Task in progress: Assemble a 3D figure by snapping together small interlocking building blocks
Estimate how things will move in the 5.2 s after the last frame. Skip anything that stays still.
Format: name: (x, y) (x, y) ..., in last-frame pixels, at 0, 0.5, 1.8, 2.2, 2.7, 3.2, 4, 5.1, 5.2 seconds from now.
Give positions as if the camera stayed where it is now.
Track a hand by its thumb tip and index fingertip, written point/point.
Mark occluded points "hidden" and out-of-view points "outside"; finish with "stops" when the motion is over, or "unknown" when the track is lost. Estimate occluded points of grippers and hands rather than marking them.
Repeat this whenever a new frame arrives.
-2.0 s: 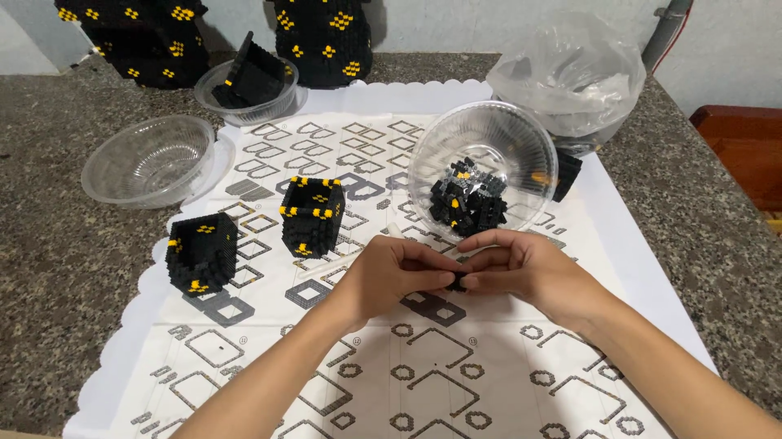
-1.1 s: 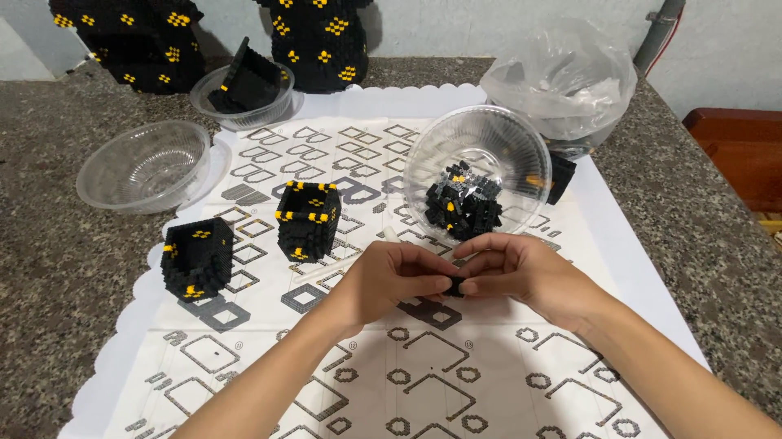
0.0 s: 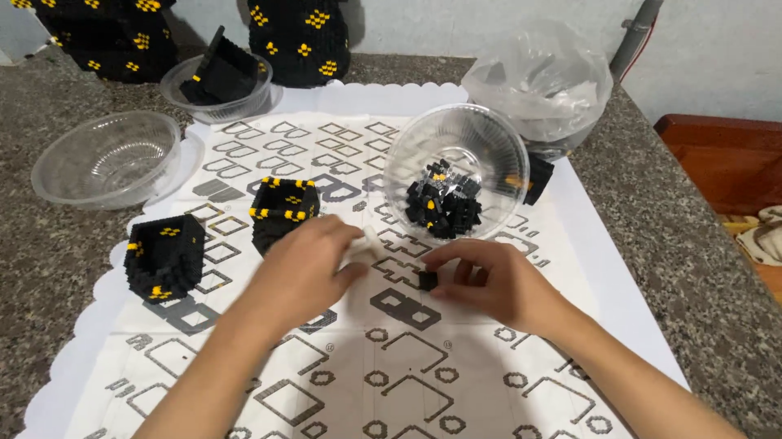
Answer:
small black block assembly: (428, 280) (426, 282) (428, 289) (430, 294) (423, 308) (422, 316) (426, 308) (437, 286) (438, 288)
small white plastic hammer: (364, 248) (423, 257) (432, 274) (431, 280) (430, 278) (425, 303) (429, 288) (381, 249) (382, 254)
left hand: (357, 270)/(362, 243) (409, 265)/(410, 278) (421, 286)/(419, 292) (421, 288)/(420, 292) (419, 289)/(416, 290) (415, 311)/(413, 315) (421, 296)/(418, 304) (374, 254)/(384, 257) (366, 251)/(378, 253)
right hand: (436, 293)/(428, 267) (434, 297)/(425, 256) (441, 301)/(425, 261) (438, 303)/(426, 258) (436, 312)/(418, 268) (427, 309)/(417, 270) (431, 319)/(418, 271) (437, 302)/(424, 255) (438, 304)/(423, 255)

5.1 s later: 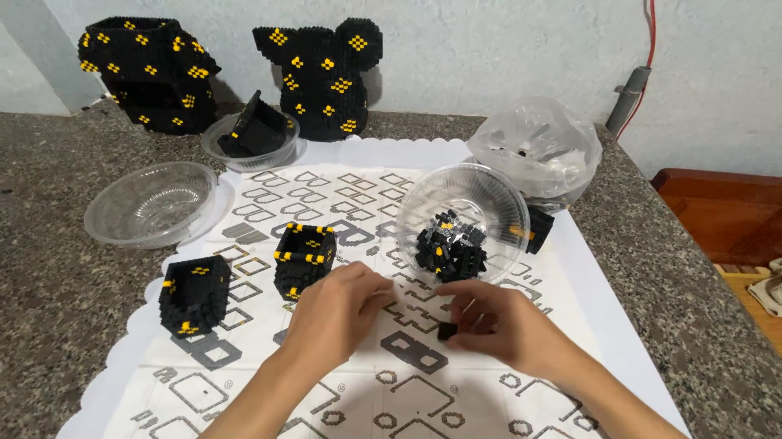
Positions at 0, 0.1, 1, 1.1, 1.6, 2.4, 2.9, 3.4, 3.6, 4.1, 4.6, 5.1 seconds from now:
small black block assembly: (446, 330) (447, 332) (446, 334) (446, 334) (446, 334) (446, 334) (446, 334) (446, 334) (445, 334) (446, 352) (432, 350) (455, 291)
clear plastic bowl of loose blocks: (462, 228) (462, 228) (450, 225) (443, 226) (443, 225) (452, 230) stops
tiny black brick: hidden hidden hidden hidden hidden hidden hidden (439, 257) (443, 258) (456, 282) (455, 286) (446, 271)
left hand: (388, 298)/(397, 300) (381, 294)/(392, 297) (429, 285)/(442, 275) (423, 282)/(442, 273) (413, 285)/(434, 250) (432, 295)/(448, 273) (439, 265)/(422, 268) (438, 261)/(443, 256) (437, 263)/(448, 258) (447, 289)/(455, 283) (447, 291)/(454, 284) (439, 283)/(450, 261)
right hand: (446, 346)/(434, 300) (447, 348)/(434, 299) (455, 345)/(437, 301) (469, 321)/(440, 293) (486, 268)/(509, 239) (491, 283)/(492, 249) (473, 286)/(482, 269) (459, 342)/(473, 338) (446, 351)/(451, 323) (460, 348)/(461, 334) (447, 347)/(421, 343) (468, 296)/(454, 282)

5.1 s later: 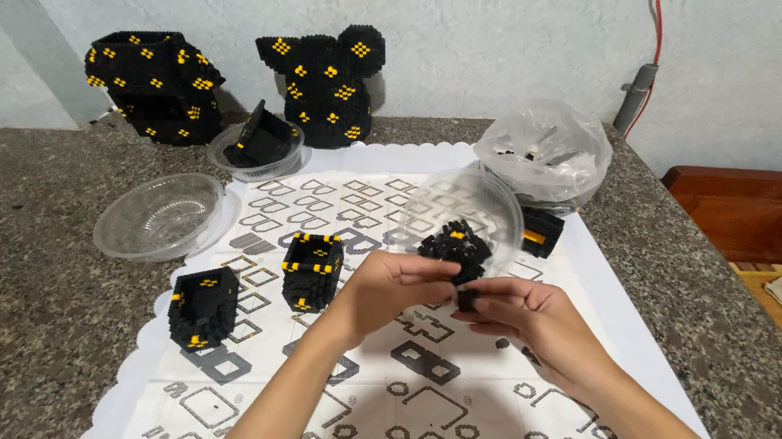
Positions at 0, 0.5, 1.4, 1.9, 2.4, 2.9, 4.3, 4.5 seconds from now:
left hand: (449, 292)/(459, 268) (453, 292)/(458, 280) (454, 291)/(459, 282) (454, 290)/(458, 279) (455, 290)/(458, 280) (454, 291)/(455, 282) (453, 291)/(456, 282) (459, 295)/(461, 289)

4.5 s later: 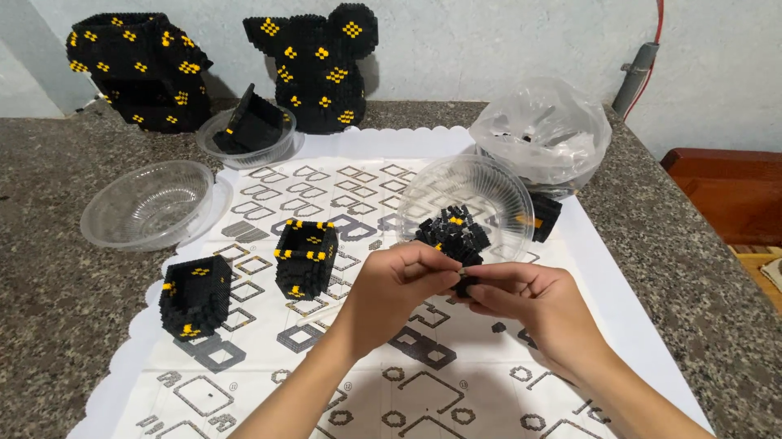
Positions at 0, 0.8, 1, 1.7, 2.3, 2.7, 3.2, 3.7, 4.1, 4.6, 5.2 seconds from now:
small black block assembly: (464, 284) (466, 282) (466, 282) (466, 285) (447, 326) stops
small white plastic hammer: hidden hidden hidden hidden (389, 287) (423, 302) (449, 303) (431, 293) (440, 296) stops
left hand: (454, 279)/(456, 272) (455, 277)/(460, 268) (456, 278)/(461, 268) (456, 279)/(460, 273) (383, 311)/(372, 286) (414, 306)/(406, 316) (441, 308)/(425, 314) (428, 328)/(432, 297) (443, 331)/(436, 308) (451, 327)/(425, 320) (448, 330)/(434, 319)
right hand: (475, 291)/(464, 271) (478, 286)/(465, 267) (478, 287)/(466, 270) (475, 291)/(465, 274) (457, 324)/(441, 317) (460, 334)/(444, 317) (460, 335)/(444, 314) (468, 331)/(451, 319) (466, 332)/(454, 321) (468, 332)/(456, 324) (463, 333)/(449, 325)

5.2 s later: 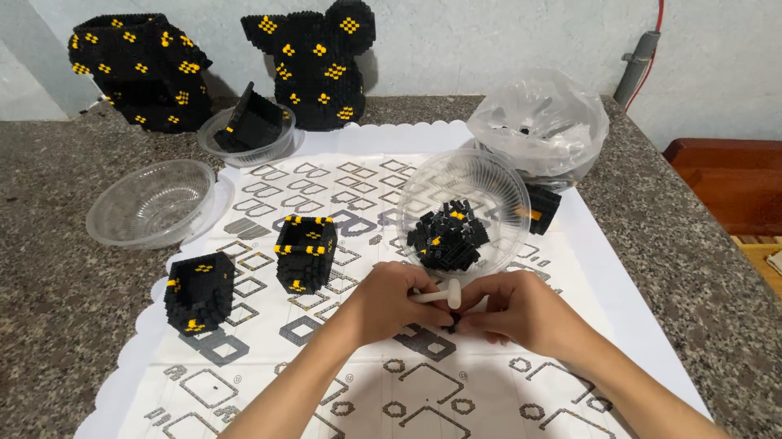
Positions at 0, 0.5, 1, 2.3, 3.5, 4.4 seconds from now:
small white plastic hammer: (442, 294) (444, 289) (446, 306) (448, 310) hidden hidden
left hand: (447, 323)/(433, 312) (450, 310)/(442, 309) (442, 311)/(435, 315) (451, 316)/(436, 323) (439, 282)/(443, 257) (442, 262)/(445, 257)
right hand: (462, 326)/(448, 318) (454, 324)/(449, 313) (459, 327)/(449, 312) (464, 328)/(449, 304) (464, 287)/(464, 287) (463, 287)/(462, 289)

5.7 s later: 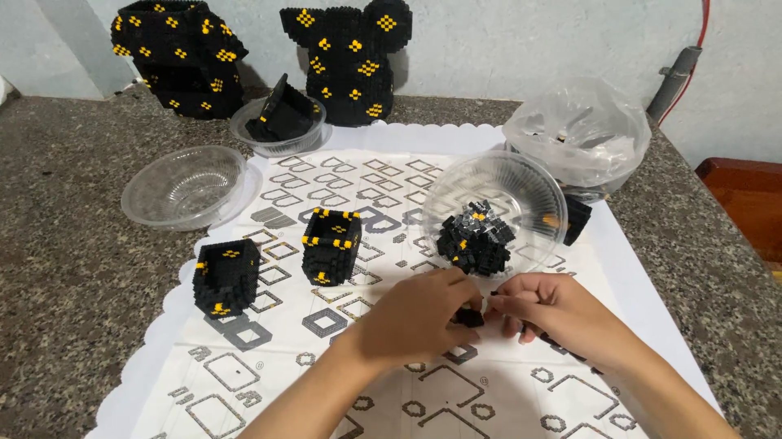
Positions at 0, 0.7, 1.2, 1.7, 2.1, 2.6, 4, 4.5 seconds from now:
small black block assembly: (468, 317) (468, 311) (478, 280) (484, 268) stops
tiny black brick: (494, 295) (488, 297) (493, 278) (490, 256) hidden hidden hidden hidden
left hand: (475, 338)/(474, 314) (457, 317)/(477, 297) (480, 293)/(478, 253) (485, 286)/(482, 261) (484, 279)/(484, 259) (484, 276)/(487, 254) (484, 278)/(481, 262) (483, 281)/(477, 253)
right hand: (493, 299)/(496, 320) (492, 308)/(484, 308) (500, 288)/(489, 285) (507, 280)/(493, 253) (508, 276)/(491, 256) (509, 277)/(492, 254) (509, 283)/(492, 259) (501, 293)/(489, 263)

